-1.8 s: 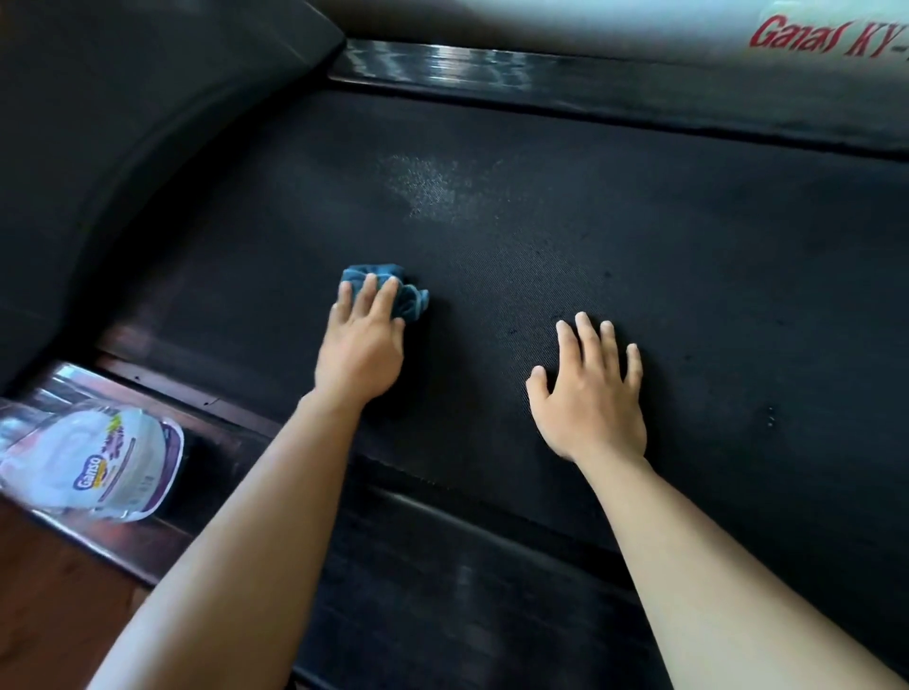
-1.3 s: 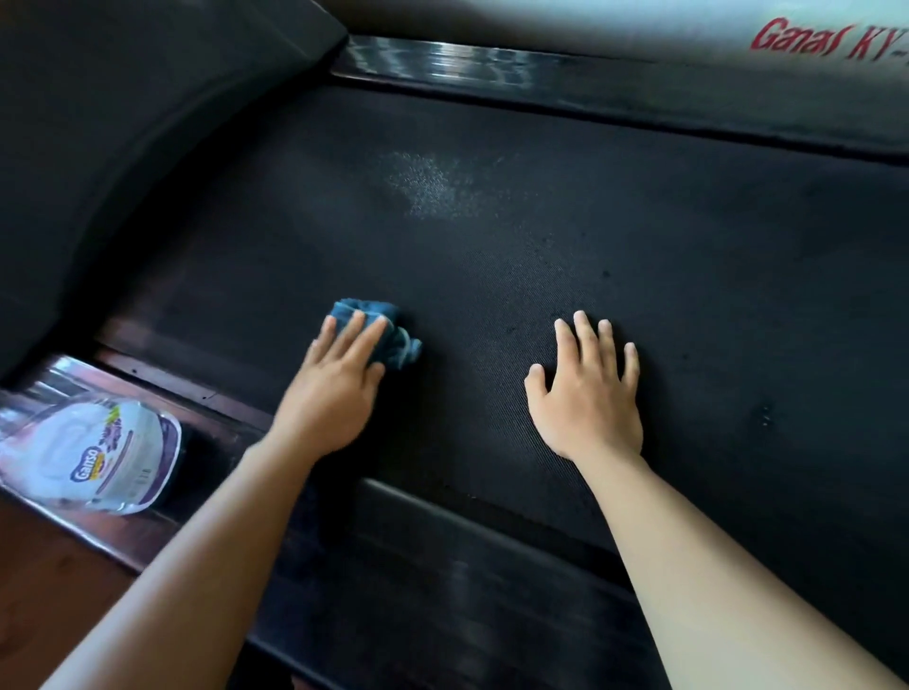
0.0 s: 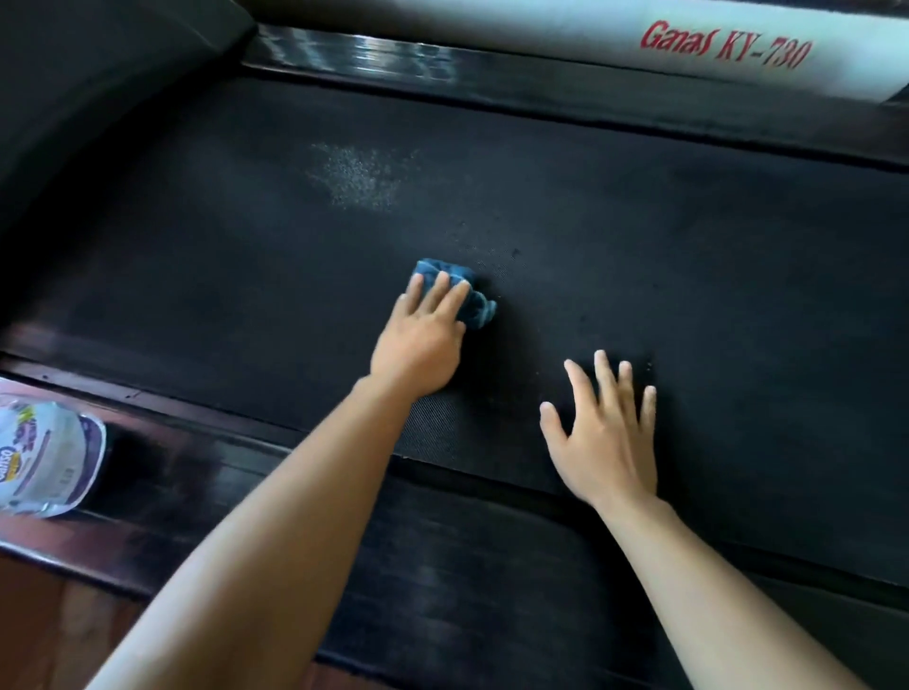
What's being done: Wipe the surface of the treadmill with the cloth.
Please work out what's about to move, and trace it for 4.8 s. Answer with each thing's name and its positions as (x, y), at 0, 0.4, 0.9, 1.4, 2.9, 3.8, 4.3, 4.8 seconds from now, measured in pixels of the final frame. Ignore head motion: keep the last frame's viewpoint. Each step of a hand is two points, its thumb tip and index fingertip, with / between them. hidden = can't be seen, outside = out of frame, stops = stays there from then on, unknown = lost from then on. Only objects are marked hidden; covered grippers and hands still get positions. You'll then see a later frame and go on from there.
blue cleaning cloth: (453, 292) (384, 348) (504, 352) (404, 296) (450, 300) (531, 283) (420, 261) (509, 339)
left hand: (457, 322)/(457, 278) (388, 383)/(388, 339) (505, 392)/(509, 343) (417, 320)/(408, 277) (461, 329)/(457, 285) (533, 312)/(536, 269) (433, 282)/(421, 244) (507, 369)/(514, 319)

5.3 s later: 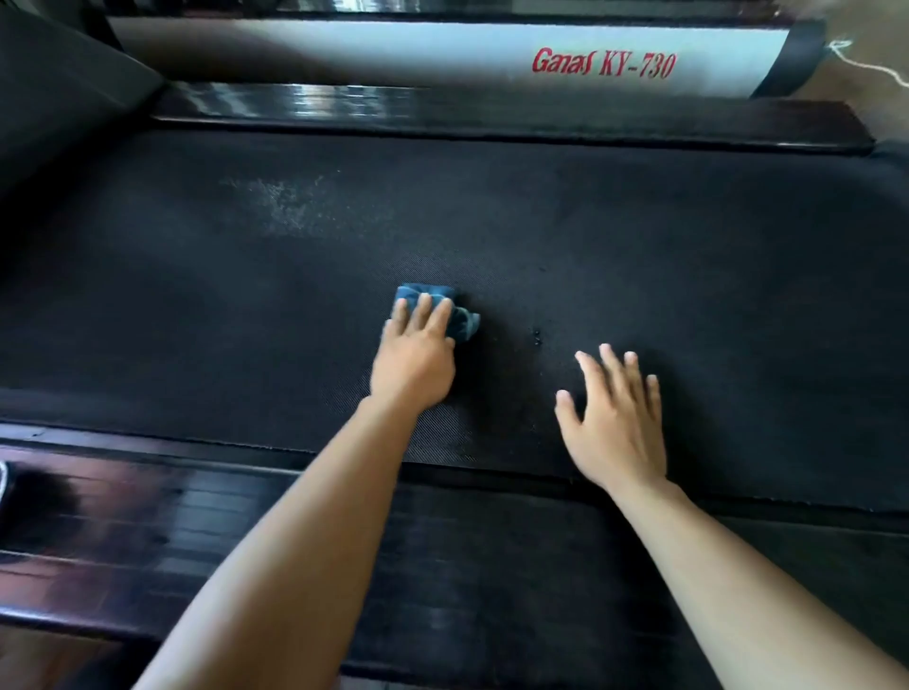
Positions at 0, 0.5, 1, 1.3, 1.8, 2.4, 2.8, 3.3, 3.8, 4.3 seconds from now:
blue cleaning cloth: (435, 312) (400, 361) (514, 369) (413, 344) (505, 387) (511, 334) (437, 345) (512, 362) (488, 323) (423, 343)
left hand: (446, 336)/(440, 296) (405, 391)/(402, 349) (512, 399)/(519, 350) (420, 366)/(414, 325) (500, 417)/(510, 369) (515, 361)/(516, 316) (441, 372)/(439, 328) (512, 391)/(516, 343) (497, 346)/(493, 303) (429, 367)/(423, 326)
right hand: (566, 397)/(588, 360) (573, 396)/(597, 358) (582, 395)/(598, 356) stops

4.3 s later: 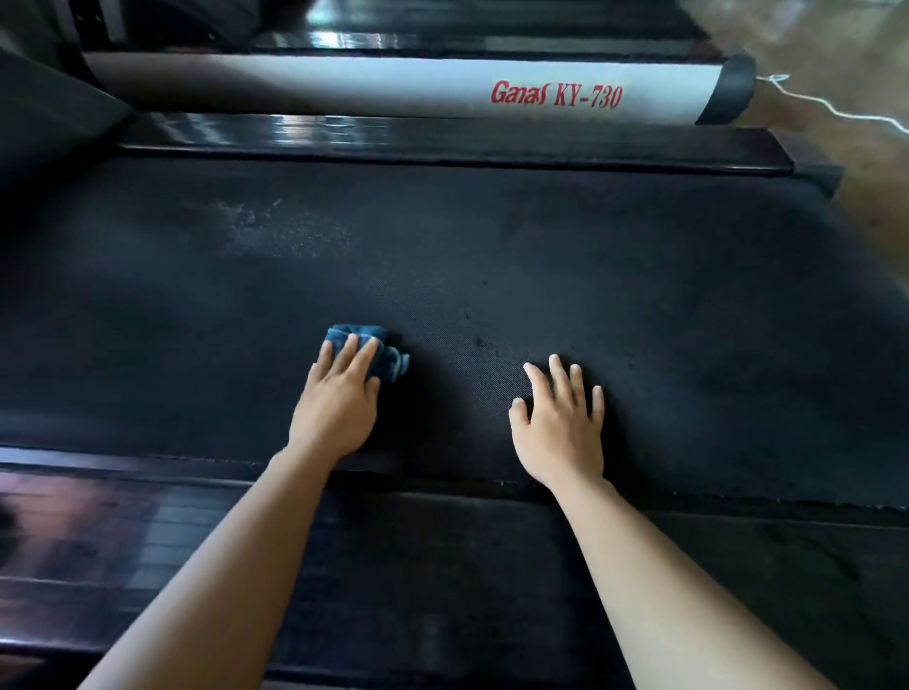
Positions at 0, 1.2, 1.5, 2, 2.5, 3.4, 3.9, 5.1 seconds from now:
blue cleaning cloth: (365, 353) (486, 284) (515, 374) (465, 308) (443, 376) (408, 354) (510, 378) (470, 324)
left hand: (370, 376)/(365, 337) (494, 304)/(491, 273) (510, 404)/(521, 363) (478, 331)/(470, 294) (446, 409)/(444, 365) (411, 381)/(407, 343) (509, 411)/(519, 364) (481, 348)/(474, 310)
right hand: (520, 399)/(532, 362) (588, 395)/(602, 366) (593, 393)/(604, 365) (593, 394)/(602, 366) (594, 393)/(603, 366) (595, 391)/(601, 364) (594, 391)/(601, 362) (660, 399)/(663, 371)

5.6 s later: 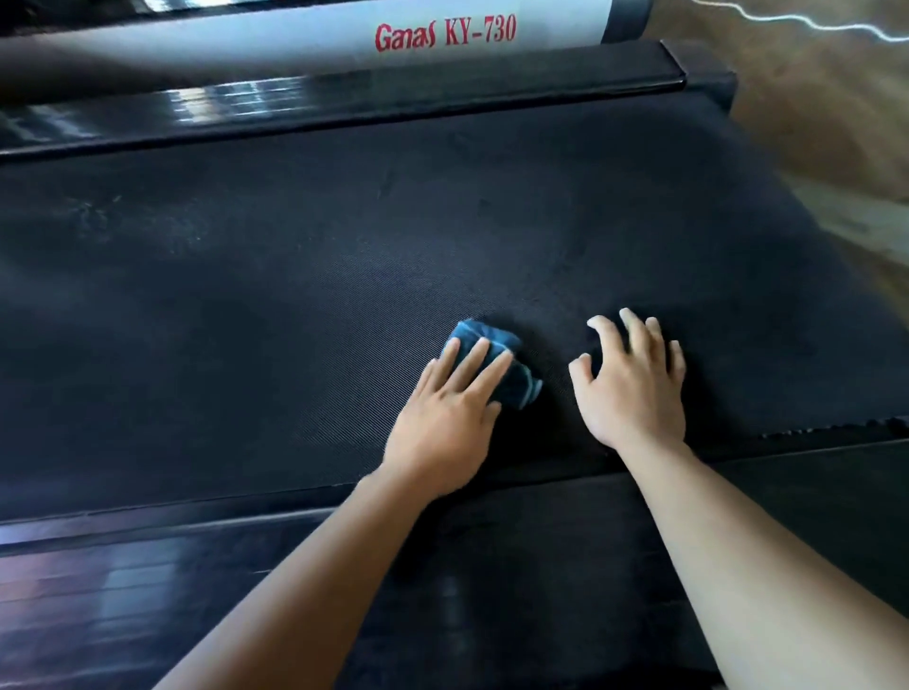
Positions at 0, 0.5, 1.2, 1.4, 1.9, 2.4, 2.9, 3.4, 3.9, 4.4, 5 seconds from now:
blue cleaning cloth: (493, 361) (403, 291) (373, 295) (448, 254) (433, 370) (507, 252) (577, 374) (588, 354) (592, 369) (530, 268) (519, 414)
left hand: (493, 399)/(501, 347) (418, 315)/(406, 273) (386, 315)/(375, 274) (461, 277)/(454, 237) (427, 409)/(441, 356) (518, 274)/(514, 235) (558, 414)/(589, 373) (592, 380)/(603, 329) (585, 397)/(614, 361) (535, 290)/(545, 252) (512, 449)/(536, 404)
right hand: (587, 360)/(597, 324) (589, 358)/(598, 325) (587, 359)/(596, 326) (588, 359)/(595, 326) (594, 362)/(595, 324) (641, 352)/(659, 319) (660, 348)/(661, 315) stops

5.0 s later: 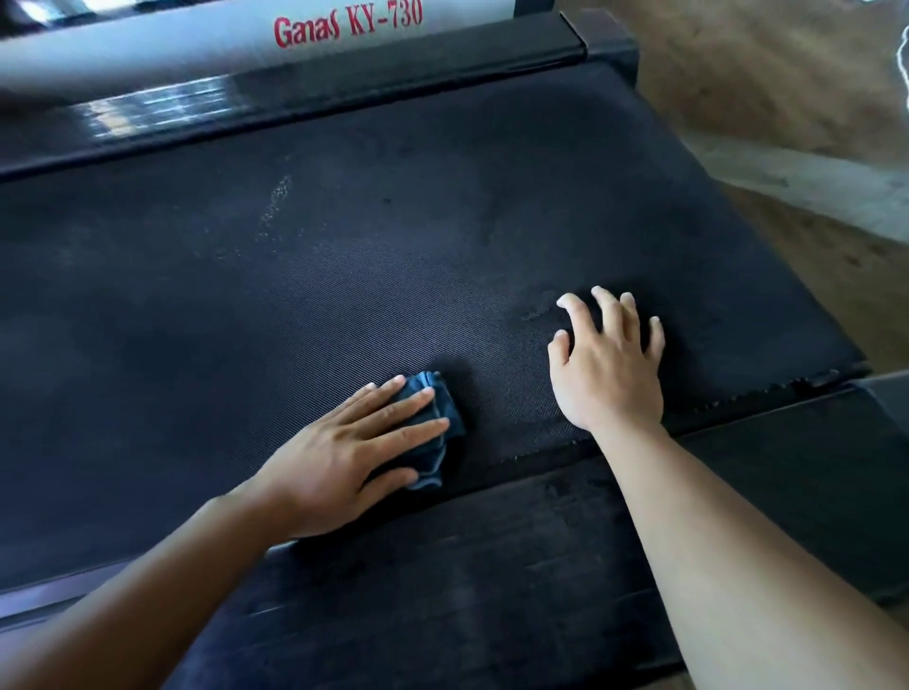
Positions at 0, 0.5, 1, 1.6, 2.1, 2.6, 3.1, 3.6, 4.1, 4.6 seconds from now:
blue cleaning cloth: (419, 427) (457, 409) (525, 299) (463, 309) (609, 314) (497, 234) (575, 368) (663, 347) (760, 344) (609, 295)
left hand: (413, 467)/(437, 414) (453, 451)/(473, 391) (540, 323)/(534, 277) (473, 337)/(470, 298) (615, 341)/(629, 290) (511, 253)/(505, 215) (585, 404)/(591, 352) (666, 375)/(685, 328) (765, 379)/(790, 336) (612, 321)/(626, 277)
right hand: (564, 336)/(567, 303) (566, 340)/(565, 304) (700, 404)/(721, 355) (693, 401)/(720, 346) (698, 401)/(720, 346) (699, 401)/(722, 345) (699, 400)/(719, 346) (832, 392)/(888, 360) (830, 390)/(880, 361) (828, 391)/(874, 360)

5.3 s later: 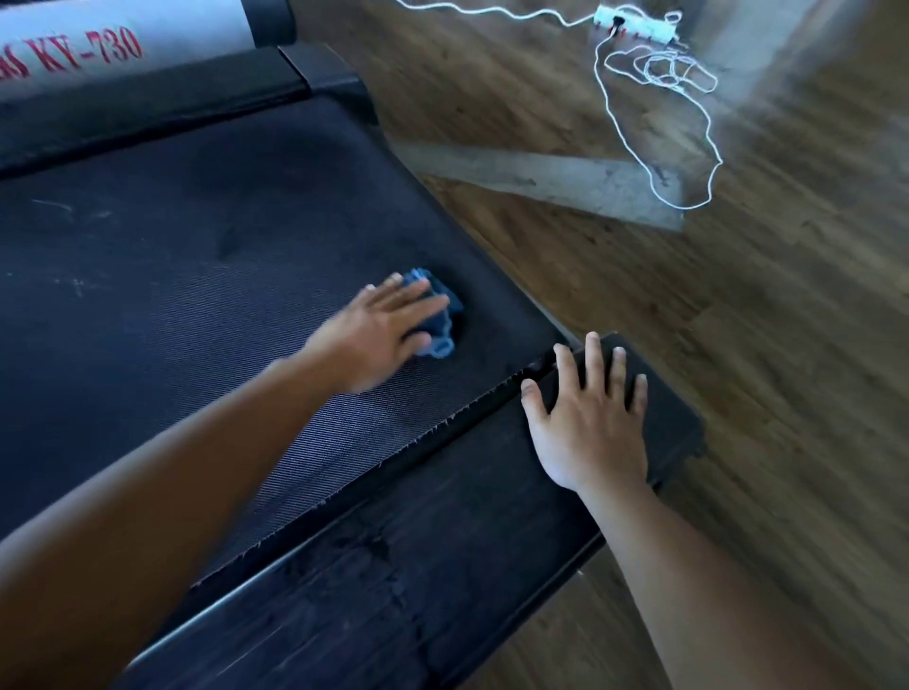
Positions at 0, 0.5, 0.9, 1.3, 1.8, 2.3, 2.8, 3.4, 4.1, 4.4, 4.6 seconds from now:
blue cleaning cloth: (425, 310) (487, 285) (456, 344) (498, 346) (330, 282) (414, 339) (346, 391) (2, 507) outside outside outside
left hand: (427, 333)/(438, 290) (496, 303)/(507, 268) (464, 365)/(474, 327) (501, 373)/(523, 339) (340, 305)/(346, 268) (425, 369)/(432, 323) (350, 437)/(359, 389) (31, 556)/(14, 492) outside outside outside
right hand: (530, 382)/(564, 344) (534, 380)/(565, 343) (532, 379)/(566, 341) (531, 380)/(565, 342) (532, 382)/(566, 343) (534, 381)/(564, 343) (518, 398)/(528, 371) (189, 486)/(202, 446) outside outside outside

